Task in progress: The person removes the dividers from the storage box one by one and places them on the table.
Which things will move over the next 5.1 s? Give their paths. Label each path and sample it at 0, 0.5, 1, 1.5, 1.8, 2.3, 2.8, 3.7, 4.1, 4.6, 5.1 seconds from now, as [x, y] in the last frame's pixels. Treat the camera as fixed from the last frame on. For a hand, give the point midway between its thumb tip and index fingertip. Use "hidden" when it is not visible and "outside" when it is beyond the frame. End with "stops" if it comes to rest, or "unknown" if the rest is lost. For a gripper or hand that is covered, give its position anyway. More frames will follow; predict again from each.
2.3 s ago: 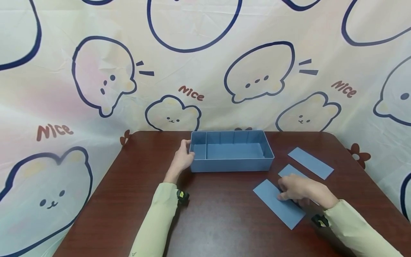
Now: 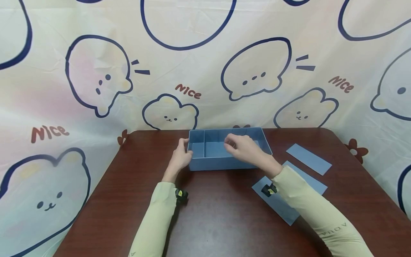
right hand: [220, 145] [209, 145] [204, 143] [200, 143] [199, 141] [197, 142] [197, 143] [197, 145] [198, 143] [199, 141] [198, 138]

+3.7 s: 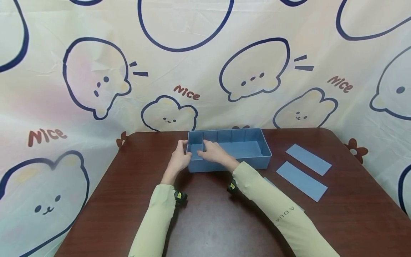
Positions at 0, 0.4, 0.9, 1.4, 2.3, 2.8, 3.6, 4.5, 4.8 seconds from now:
blue plastic divider: [203, 145] [203, 145] [203, 143] [203, 141] [203, 139] [203, 137] [206, 138] [214, 141] [217, 143]
right hand: [196, 146] [197, 145] [198, 142] [197, 139] [197, 136] [197, 132] [206, 129] [216, 136] [219, 139]

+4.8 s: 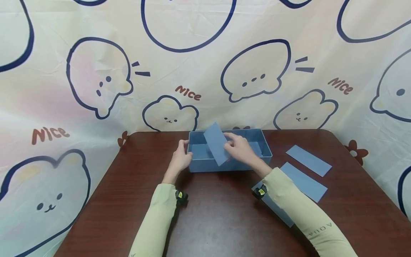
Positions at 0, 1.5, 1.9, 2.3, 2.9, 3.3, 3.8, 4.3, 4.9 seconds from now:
blue plastic divider: [218, 143] [227, 163] [230, 169] [227, 181] [231, 194] [231, 196] [233, 201] stops
right hand: [220, 139] [230, 159] [233, 167] [232, 177] [231, 187] [231, 188] [233, 196] stops

